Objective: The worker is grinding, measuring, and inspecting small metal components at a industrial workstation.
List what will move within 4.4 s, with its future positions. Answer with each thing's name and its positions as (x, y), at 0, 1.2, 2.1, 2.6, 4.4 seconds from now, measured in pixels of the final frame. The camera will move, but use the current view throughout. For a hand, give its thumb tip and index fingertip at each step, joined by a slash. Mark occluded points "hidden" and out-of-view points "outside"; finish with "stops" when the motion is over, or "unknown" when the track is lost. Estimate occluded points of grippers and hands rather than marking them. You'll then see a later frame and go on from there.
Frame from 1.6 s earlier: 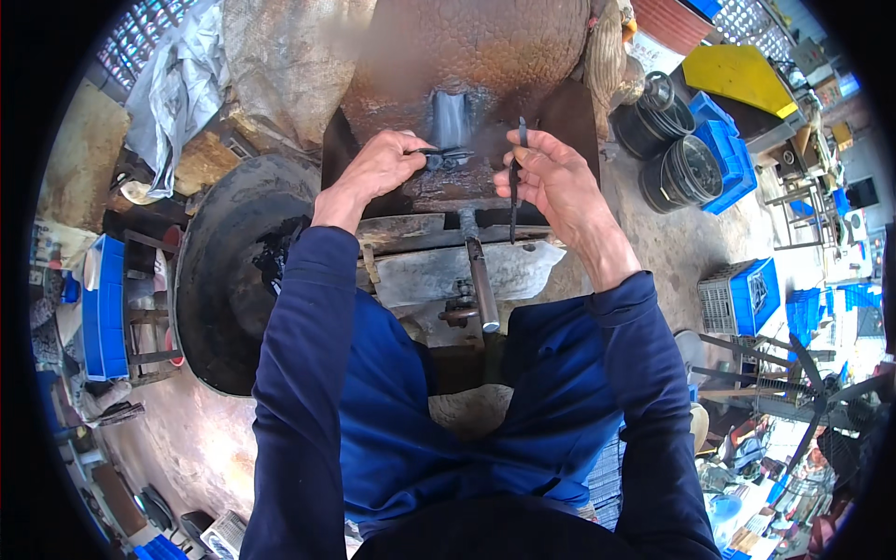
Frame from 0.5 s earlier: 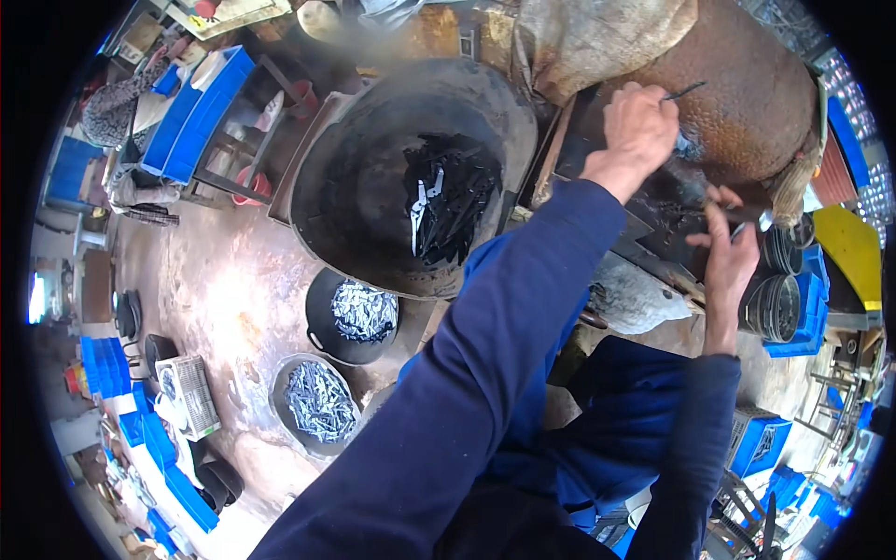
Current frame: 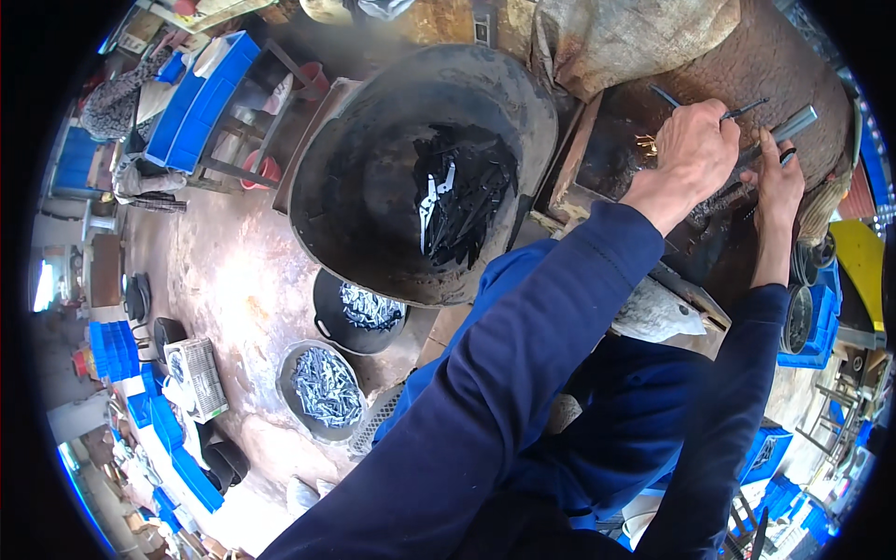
black unground plier halves: (742, 109) hidden (375, 343) hidden hidden
left hand: (728, 121)/(718, 121) (460, 150)/(458, 133) (383, 364)/(382, 369) (355, 497)/(355, 497) (272, 519)/(272, 523)

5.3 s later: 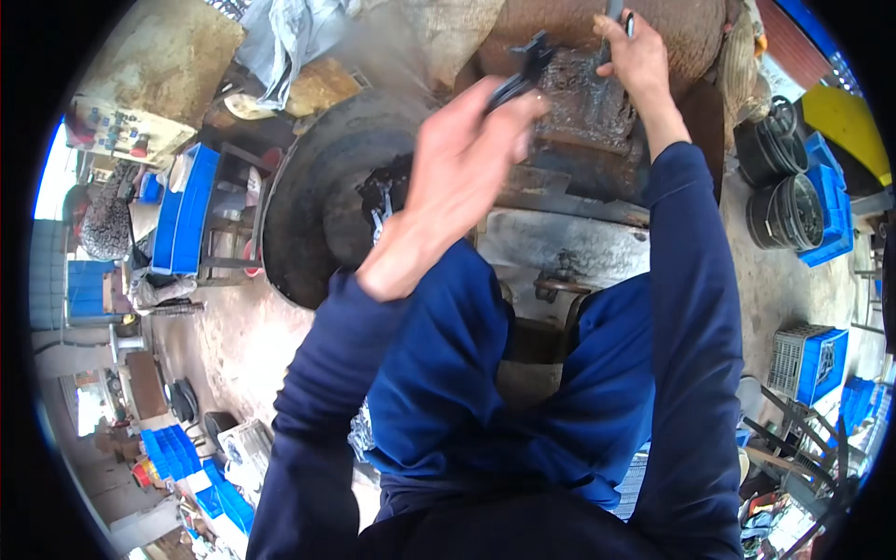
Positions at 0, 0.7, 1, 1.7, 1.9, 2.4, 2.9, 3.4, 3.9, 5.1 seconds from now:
hinged grinding jig with steel lever handle: (608, 42) (604, 31) (606, 36) (603, 36) (605, 32) (614, 25) (616, 195) (587, 242) stops
dark plier halves with ground tips: (629, 31) (624, 32) (626, 33) (626, 31) (626, 31) (634, 40) (620, 185) (622, 188) (644, 120) (687, 132)
black unground plier halves: (521, 73) (531, 19) (532, 20) (539, 23) (536, 17) (507, 2) (544, 36) (555, 111) (572, 69) (564, 118)
steel plier half: hidden hidden hidden hidden hidden hidden hidden (567, 130) (589, 89) (646, 115)
left hand: (520, 105)/(537, 113) (538, 44)/(550, 58) (541, 42)/(551, 57) (549, 44)/(559, 59) (545, 39)/(557, 54) (516, 22)/(528, 31) (546, 57)/(549, 64) (544, 124)/(531, 122) (579, 91)/(580, 106) (544, 125)/(550, 121)
right hand: (608, 21)/(610, 22) (591, 20)/(602, 27) (593, 22)/(604, 28) (599, 20)/(605, 26) (596, 21)/(604, 26) (597, 29)/(600, 31) (606, 199)/(592, 173) (611, 197)/(593, 184) (618, 92)/(607, 88) (676, 95)/(654, 102)

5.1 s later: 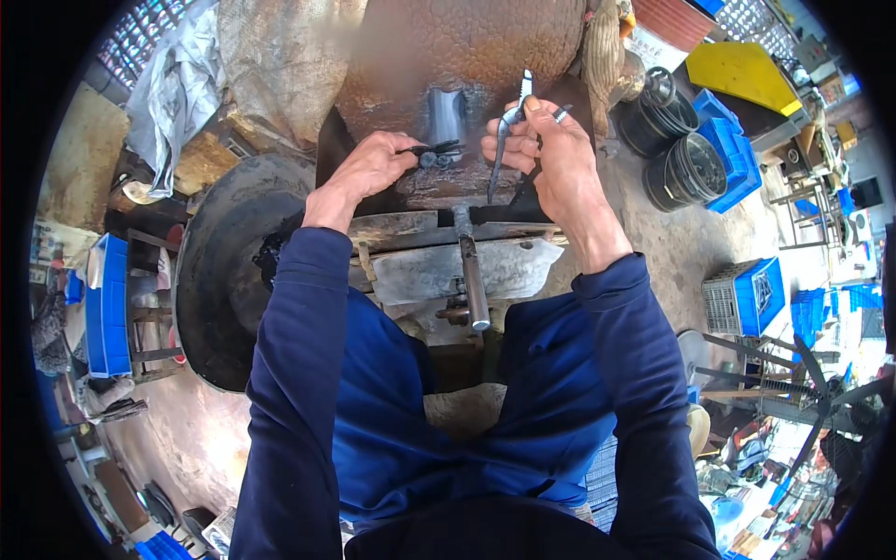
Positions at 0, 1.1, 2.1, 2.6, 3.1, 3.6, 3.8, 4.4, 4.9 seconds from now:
hinged grinding jig with steel lever handle: (470, 269) (475, 267) (483, 65) (477, 44) (470, 48) (465, 54) (481, 52) (458, 54) (471, 47)
dark plier halves with ground tips: (550, 133) (491, 275) (510, 51) (501, 35) (497, 37) (494, 42) (510, 39) (486, 41) (499, 37)
black unground plier halves: (431, 147) (417, 120) (423, 46) (435, 50) (280, 121) (244, 213) (236, 240) (226, 296) (228, 299)
steel plier half: (438, 160) (430, 151) (391, 96) (399, 86) (392, 86) (386, 89) (400, 86) (381, 91) (391, 86)
left hand: (412, 160)/(419, 153) (403, 135)/(397, 128) (412, 70)/(416, 79) (425, 72)/(427, 88) (287, 142)/(295, 145) (283, 306)/(275, 302) (296, 304)/(284, 299) (238, 309)/(234, 306) (241, 308)/(244, 308)
right hand: (533, 100)/(513, 112) (496, 278)/(465, 256) (466, 54)/(475, 52) (460, 36)/(468, 39) (458, 33)/(463, 41) (458, 36)/(464, 36) (468, 34)/(474, 33) (455, 34)/(463, 38) (456, 37)/(463, 35)

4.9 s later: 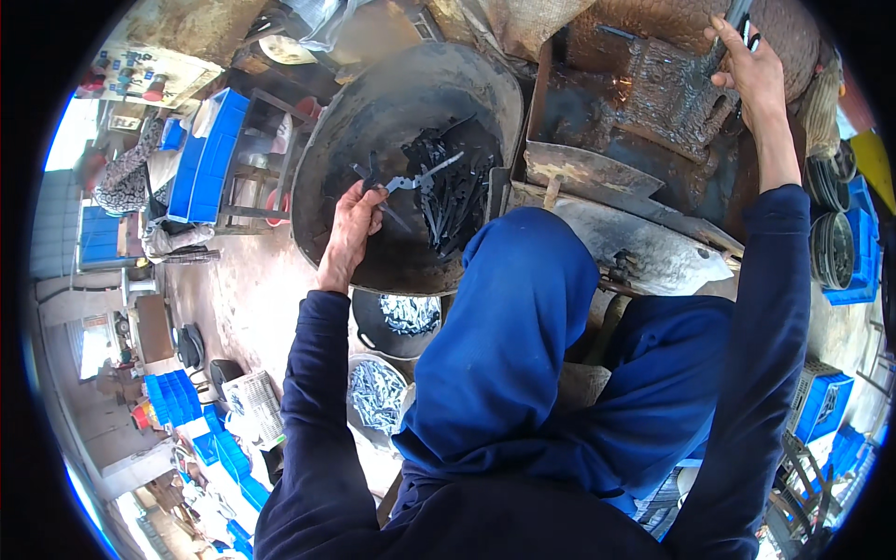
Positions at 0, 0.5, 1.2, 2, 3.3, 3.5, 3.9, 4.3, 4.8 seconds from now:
hinged grinding jig with steel lever handle: (724, 39) (723, 43) hidden hidden (722, 62) (737, 44) (732, 55) (744, 48) (732, 27)
dark plier halves with ground tips: (752, 45) (751, 48) hidden hidden hidden (791, 99) (759, 79) (748, 67) (732, 50)
black unground plier halves: (367, 178) (403, 179) (367, 318) (350, 432) (434, 478) (387, 469) (267, 396) (404, 24) outside
shiny silver pliers: (417, 178) (411, 197) hidden hidden hidden hidden hidden hidden hidden
left hand: (379, 191)/(382, 192) (406, 190)/(412, 190) (376, 196)/(390, 203) (354, 447)/(362, 448) (430, 486)/(440, 485) (394, 476)/(402, 471) (278, 405)/(286, 396) (405, 83)/(446, 84) (679, 17)/(690, 26)

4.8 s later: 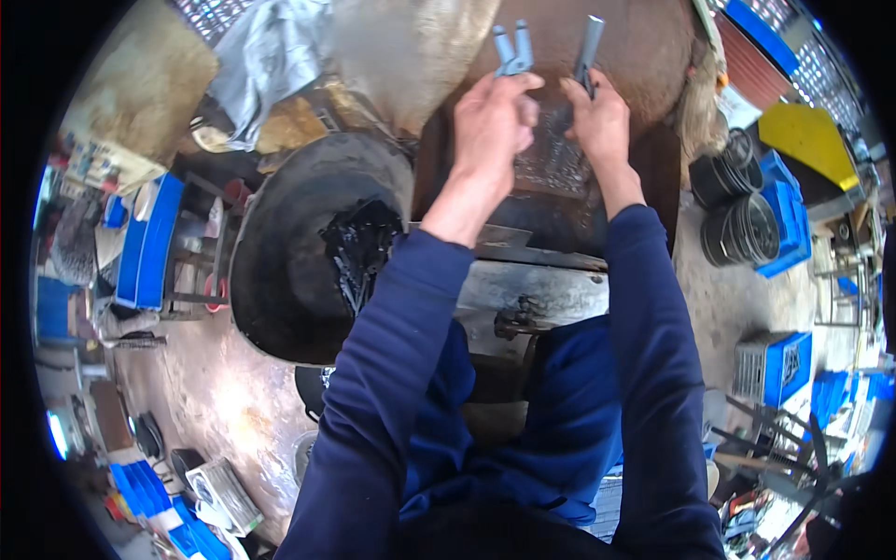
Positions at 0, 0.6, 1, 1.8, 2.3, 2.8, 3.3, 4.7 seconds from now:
hinged grinding jig with steel lever handle: (584, 67) (579, 77) (590, 143) (552, 292) stops
dark plier halves with ground tips: (591, 87) (595, 88) (605, 151) (594, 227) (626, 166) (624, 165) (655, 181) (608, 220)
black unground plier halves: (512, 56) (506, 63) (476, 64) (518, 148) (528, 126) (523, 114) (520, 163) (492, 132)
steel plier half: hidden hidden hidden (526, 179) (555, 133) (587, 153) (621, 164) hidden
steel plier half: hidden hidden hidden hidden hidden hidden (532, 177) (509, 168)
left hand: (521, 81)/(533, 84) (523, 88)/(527, 94) (490, 88)/(500, 91) (506, 163)/(497, 163) (525, 151)/(523, 155) (529, 132)/(532, 142) (507, 171)/(513, 171) (489, 145)/(483, 144)
right hand: (563, 81)/(576, 80) (566, 80)/(572, 84) (565, 157)/(567, 148) (577, 234)/(567, 221) (596, 163)/(590, 157) (603, 147)/(592, 148) (648, 148)/(633, 159) (581, 223)/(576, 214)

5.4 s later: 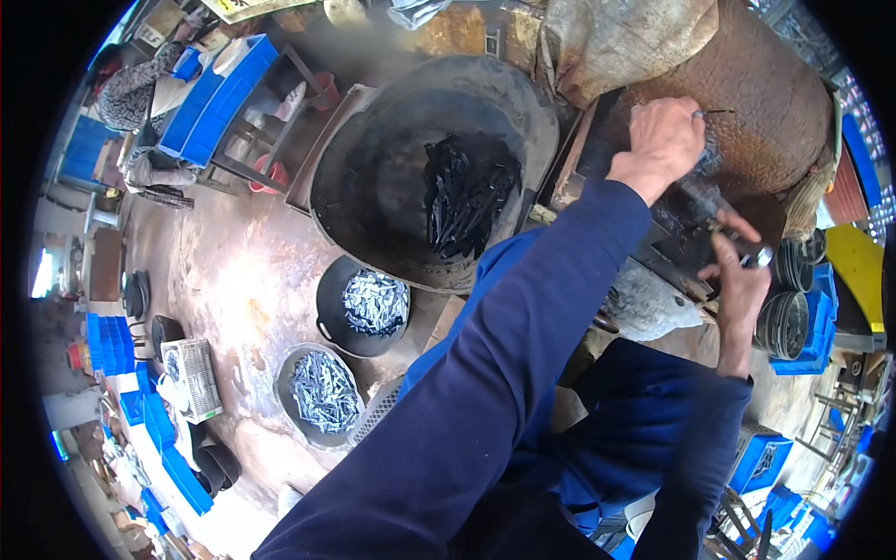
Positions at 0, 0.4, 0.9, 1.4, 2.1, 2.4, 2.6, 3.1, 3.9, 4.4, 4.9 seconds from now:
hinged grinding jig with steel lever handle: (728, 231) (749, 147) (744, 133) (742, 135) (743, 133) (745, 135) stops
dark plier halves with ground tips: (748, 260) (770, 155) (764, 143) stops
black unground plier halves: (711, 113) (714, 116) (709, 111) (482, 109) (478, 130) (430, 128) (422, 166) (416, 182) (428, 200) (435, 211) (411, 212)
steel plier half: (652, 126) (650, 104) stops
left hand: (697, 121)/(689, 124) (702, 125)/(694, 128) (699, 120)/(692, 116) (483, 119)/(475, 127) (466, 137)/(467, 131) (436, 125)/(442, 123) (421, 172)/(429, 172) (414, 192)/(417, 189) (436, 221)/(425, 205) (446, 226)/(435, 213) (423, 193)/(425, 198)
right hand: (719, 235)/(723, 216) (749, 131)/(745, 134) (743, 118)/(736, 125) stops

